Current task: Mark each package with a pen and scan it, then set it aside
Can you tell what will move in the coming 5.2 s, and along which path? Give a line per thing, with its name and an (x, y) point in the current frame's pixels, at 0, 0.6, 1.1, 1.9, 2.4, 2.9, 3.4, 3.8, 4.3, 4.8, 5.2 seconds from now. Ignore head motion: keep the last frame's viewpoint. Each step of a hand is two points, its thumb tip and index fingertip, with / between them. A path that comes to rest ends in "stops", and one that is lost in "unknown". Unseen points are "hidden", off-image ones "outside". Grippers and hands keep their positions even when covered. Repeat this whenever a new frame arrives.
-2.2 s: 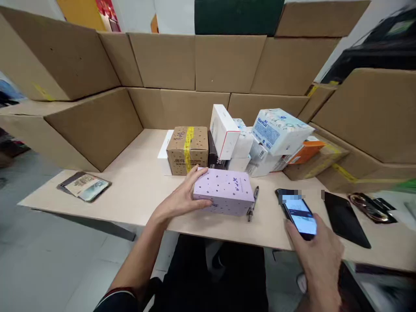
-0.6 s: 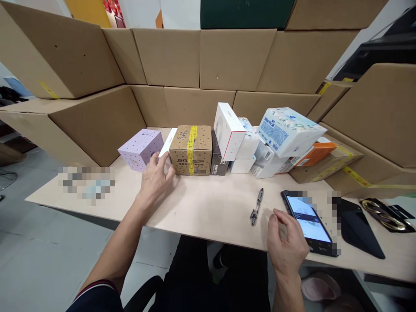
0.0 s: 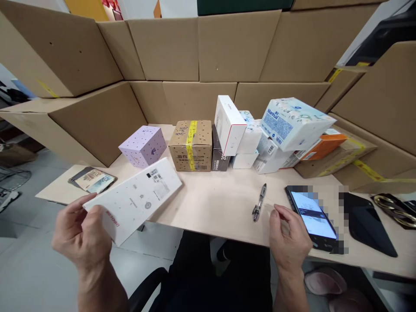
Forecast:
white power bank box: (135, 199) (221, 197) (224, 192) (228, 190) (229, 198) (230, 198) (228, 197) (223, 195) (222, 195) (223, 195) (229, 196)
black and clear pen: (259, 202) (259, 202) (259, 202) (259, 202) (259, 202) (261, 199) (277, 199) (255, 192) (254, 191) (255, 192) (280, 202)
left hand: (101, 204)/(95, 193) (185, 186)/(182, 175) (190, 211)/(187, 186) (195, 196)/(195, 188) (189, 191)/(189, 187) (225, 221)/(232, 214) (236, 217)/(239, 208) stops
right hand: (274, 213)/(274, 208) (240, 214)/(249, 197) (239, 218)/(252, 196) (253, 207)/(260, 191) (265, 203)/(259, 195) (266, 201)/(258, 200) (265, 190)/(260, 189) (240, 187)/(237, 191) (240, 187)/(234, 191) (239, 187)/(234, 192) (274, 199)/(269, 183)

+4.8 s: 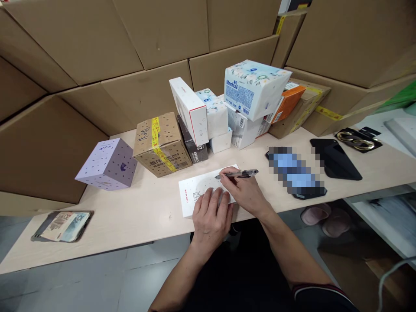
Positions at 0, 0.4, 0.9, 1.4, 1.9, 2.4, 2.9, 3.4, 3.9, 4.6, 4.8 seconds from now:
white power bank box: (209, 189) (215, 188) (213, 188) (213, 188) (205, 192) (192, 196) stops
black and clear pen: (237, 174) (263, 176) (252, 177) (241, 180) stops
black handheld scanner: (296, 173) (296, 173) (296, 173) (290, 170) (242, 184) (224, 187) stops
left hand: (229, 204)/(228, 193) (226, 204)/(226, 193) (223, 204)/(225, 194) (223, 204)/(226, 194) (222, 204)/(221, 193) (214, 204)/(208, 184) stops
right hand: (222, 174)/(219, 180) (257, 172)/(248, 159) (260, 175)/(248, 162) (281, 181)/(304, 164) (241, 199)/(258, 175) (225, 202)/(238, 179) stops

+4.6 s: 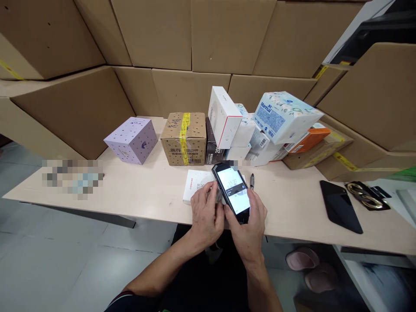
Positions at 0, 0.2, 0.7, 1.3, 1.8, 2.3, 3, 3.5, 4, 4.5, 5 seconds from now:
white power bank box: (205, 185) (206, 186) (219, 188) (212, 188) (201, 196) (186, 176) (154, 133) (154, 143) stops
brown carton with yellow tape: (184, 139) (184, 139) (184, 139) (184, 139) (184, 139) (184, 139) (184, 139) (179, 142) (180, 180) (207, 184) (216, 186)
black handheld scanner: (233, 191) (234, 191) (280, 191) (292, 196) (294, 198) (293, 198) (294, 196) (297, 199) (315, 202) stops
left hand: (218, 203)/(218, 182) (218, 204)/(218, 182) (220, 204)/(219, 183) (218, 210)/(218, 192) (174, 221)/(184, 197) unknown
right hand: (228, 205)/(247, 188) (230, 205)/(249, 188) (268, 202)/(296, 193) (280, 203)/(302, 198) (284, 206)/(304, 198) (283, 206)/(303, 198) (281, 204)/(301, 197) (283, 205)/(301, 198) (251, 197)/(250, 183) (248, 217)/(243, 192) (245, 216)/(245, 197)

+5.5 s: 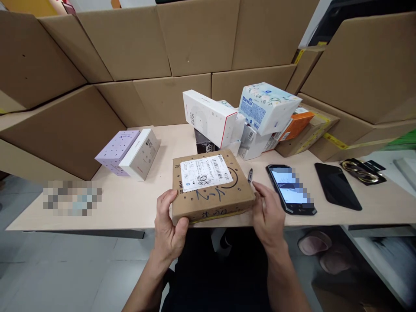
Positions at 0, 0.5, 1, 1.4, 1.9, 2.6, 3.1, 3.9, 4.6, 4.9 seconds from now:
black and clear pen: (250, 177) (251, 179) (321, 198) (314, 184) (289, 181) (285, 183) (258, 189) hidden hidden hidden
black handheld scanner: (291, 189) (291, 189) (291, 189) (291, 189) (291, 189) (291, 189) (291, 189) (289, 188) (283, 201) (253, 218)
left hand: (184, 217)/(173, 192) (186, 215)/(174, 191) (212, 225)/(218, 214) (223, 213)/(226, 198) (223, 210)/(225, 199) (223, 210)/(225, 199) (222, 204)/(222, 195) (222, 203)/(222, 193) (223, 204)/(223, 194) (222, 205)/(221, 189)
right hand: (256, 198)/(250, 184) (255, 195)/(246, 193) (302, 185)/(290, 181) (268, 177)/(261, 178) (248, 177)/(244, 184) (246, 179)/(242, 186) (261, 190)/(249, 173) (275, 197)/(303, 183) (268, 210)/(299, 187) (248, 214)/(280, 186)

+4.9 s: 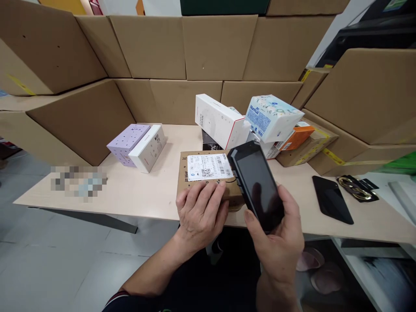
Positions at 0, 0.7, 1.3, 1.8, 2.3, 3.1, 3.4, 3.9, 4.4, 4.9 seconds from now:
brown carton with yellow tape: (209, 178) (207, 178) (207, 178) (207, 178) (207, 178) (190, 186) (171, 173) (166, 148) (166, 142) (166, 142)
white power bank box: (221, 121) (221, 121) (221, 121) (221, 121) (221, 121) (221, 121) (221, 121) (221, 121) (221, 121) (203, 133)
black handheld scanner: (257, 186) (243, 189) (246, 190) (247, 189) (247, 191) (292, 196) (290, 198) (285, 191) (287, 191) (288, 193)
left hand: (223, 199)/(224, 183) (222, 200)/(223, 177) (221, 200)/(224, 178) (222, 199)/(222, 178) (223, 199)/(221, 179) (216, 221)/(197, 194) (192, 195)/(175, 179) (183, 154)/(171, 147) (238, 140)/(229, 115) (193, 155)/(192, 141)
right hand: (246, 210)/(278, 186) (238, 209)/(268, 185) (240, 211)/(268, 185) (240, 211)/(270, 185) (242, 211)/(269, 184) (280, 206)/(314, 194) (281, 205)/(308, 195) (275, 197)/(296, 189) (282, 195)/(301, 188) (292, 199)/(304, 192)

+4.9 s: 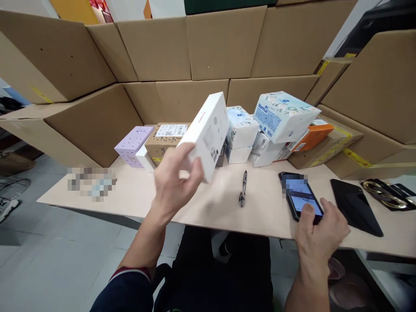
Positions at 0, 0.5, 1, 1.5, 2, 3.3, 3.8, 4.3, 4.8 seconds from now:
white power bank box: (205, 136) (212, 180) (210, 186) (210, 186) (212, 184) (232, 204) stops
black and clear pen: (243, 188) (243, 188) (243, 188) (243, 188) (243, 188) (281, 181) (263, 179) (258, 179) (266, 181)
left hand: (196, 159)/(194, 145) (184, 188)/(189, 177) (184, 180)/(186, 173) (192, 211)/(192, 181) (190, 204)/(195, 186) (221, 200)/(225, 197) (228, 200)/(235, 195) stops
right hand: (306, 206)/(321, 198) (247, 191)/(251, 177) (237, 197)/(238, 184) (233, 200)/(238, 183) (238, 204)/(244, 180) (273, 174)/(265, 175) (246, 175)/(246, 179) (241, 176)/(242, 181) (250, 176)/(248, 177)

